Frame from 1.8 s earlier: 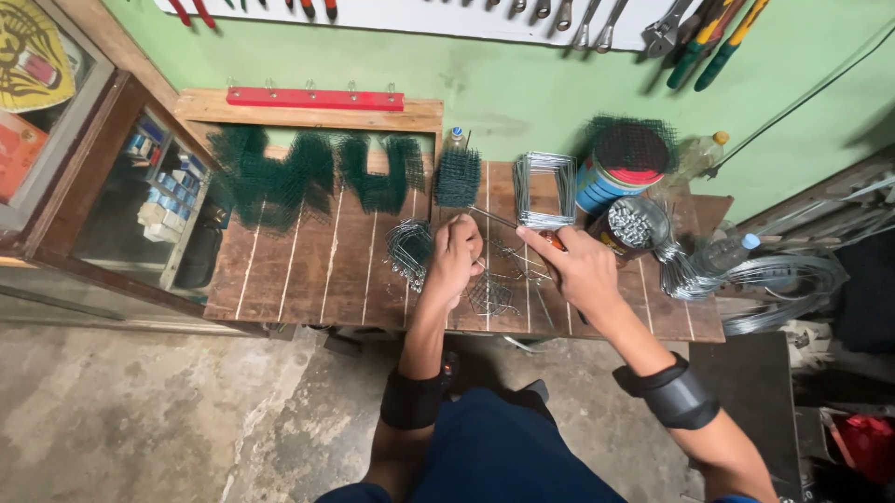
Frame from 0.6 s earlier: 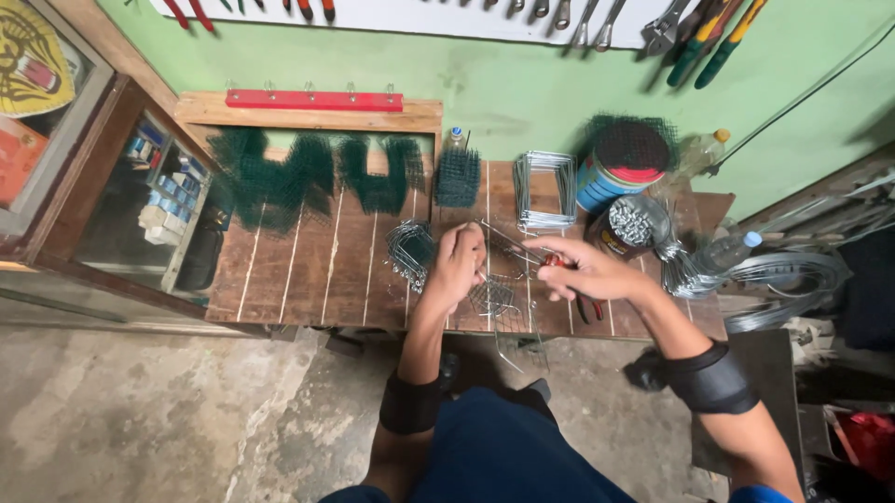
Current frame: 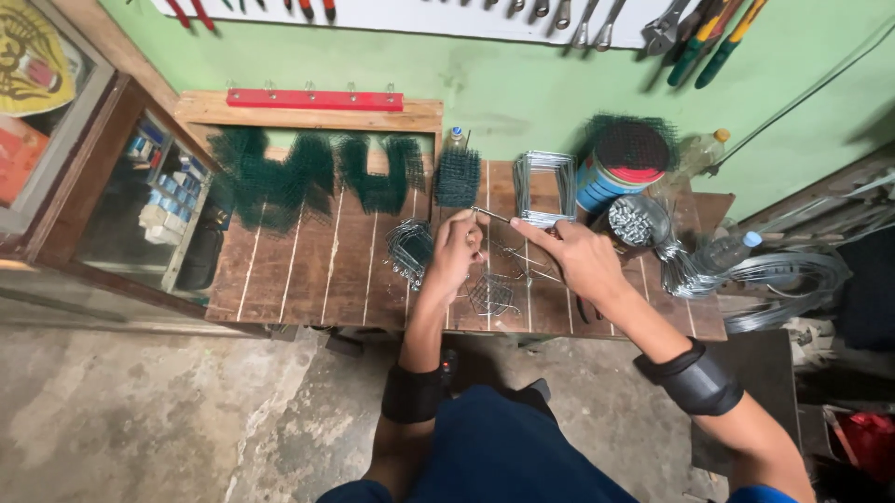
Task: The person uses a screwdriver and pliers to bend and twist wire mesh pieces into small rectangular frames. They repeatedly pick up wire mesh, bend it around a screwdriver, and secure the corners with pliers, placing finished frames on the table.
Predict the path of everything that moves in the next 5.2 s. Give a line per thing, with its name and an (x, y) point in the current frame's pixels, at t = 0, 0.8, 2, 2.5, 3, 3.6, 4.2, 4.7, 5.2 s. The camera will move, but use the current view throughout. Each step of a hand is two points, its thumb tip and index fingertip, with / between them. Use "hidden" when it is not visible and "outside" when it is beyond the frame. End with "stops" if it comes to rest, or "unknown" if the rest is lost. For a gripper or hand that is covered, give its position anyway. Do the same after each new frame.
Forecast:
orange-handled screwdriver: (524, 228) (530, 238) (531, 250) (540, 238) (540, 243) (559, 241) (563, 250) (590, 303) (590, 284)
bent wire frame with spring: (506, 254) (502, 264) (517, 276) (531, 270) (534, 279) (547, 294) (536, 281) (476, 246) (500, 229)
left hand: (470, 218)/(486, 225) (470, 227)/(481, 217) (475, 238)/(480, 229) (503, 235)/(499, 221) (508, 246)/(511, 231) (521, 252)/(524, 235) (502, 249)/(507, 230) (457, 232)/(458, 224) (477, 219)/(468, 204)
right hand: (549, 244)/(516, 218) (546, 259)/(519, 226) (535, 267)/(521, 228) (547, 251)/(549, 242) (536, 246)/(545, 234) (558, 244)/(563, 234) (549, 254)/(559, 249) (588, 324)/(590, 303) (583, 305)/(586, 297)

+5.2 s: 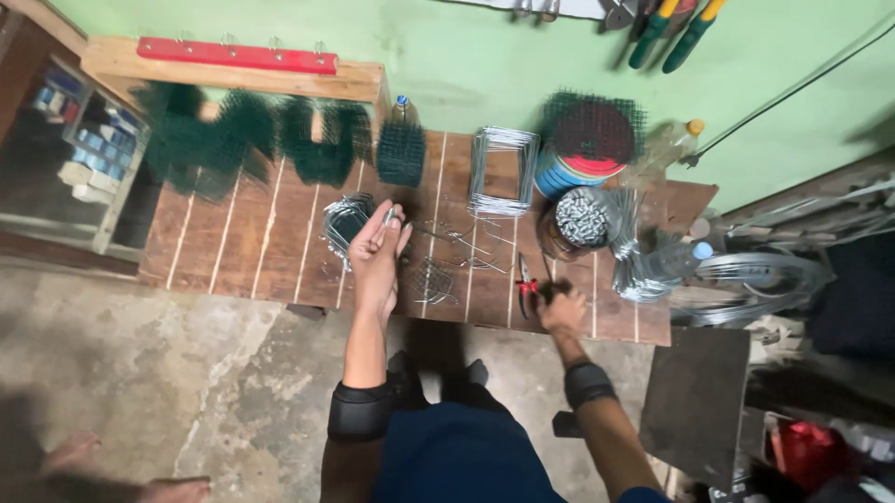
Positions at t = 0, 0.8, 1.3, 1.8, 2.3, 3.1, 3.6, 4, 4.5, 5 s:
orange-handled screwdriver: (550, 279) (554, 298) stops
red-handled pliers: (526, 286) (519, 244) (467, 238) (456, 246) (446, 243) (436, 248) (460, 254) (469, 264) (484, 267) (474, 262)
bent wire frame with spring: (424, 233) (458, 232) (445, 239) (435, 242) (425, 239) (418, 242) (399, 240) (378, 243) (378, 255) (390, 272)
left hand: (395, 223)/(391, 203) (439, 214)/(434, 197) (440, 221)/(437, 204) (432, 222)/(433, 207) (424, 219)/(425, 203) (413, 224)/(410, 209) (378, 217)/(379, 198) (357, 227)/(357, 209) (355, 252)/(366, 242) (391, 260)/(391, 247)
right hand: (540, 300)/(545, 292) (522, 259)/(510, 238) (473, 256)/(467, 219) (456, 261)/(455, 225) (443, 257)/(444, 228) (432, 269)/(428, 244) (453, 268)/(452, 255) (430, 268)/(459, 263) (452, 268)/(476, 258) (447, 258)/(463, 255)

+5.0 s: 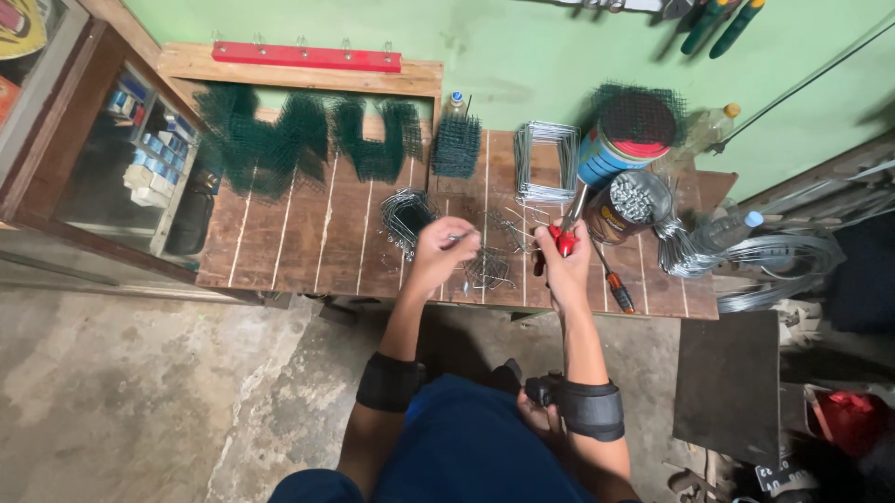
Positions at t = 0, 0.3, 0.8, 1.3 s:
red-handled pliers: (565, 233) (547, 240) (519, 247) (519, 264)
bent wire frame with spring: (473, 251) (438, 203) (428, 212) (412, 216)
left hand: (476, 239)/(473, 228) (427, 220)/(424, 220) (433, 230)/(428, 217) (410, 226)/(403, 211)
right hand: (539, 231)/(553, 227) (532, 235)/(535, 234) (501, 250)/(508, 244) (512, 274)/(509, 262)

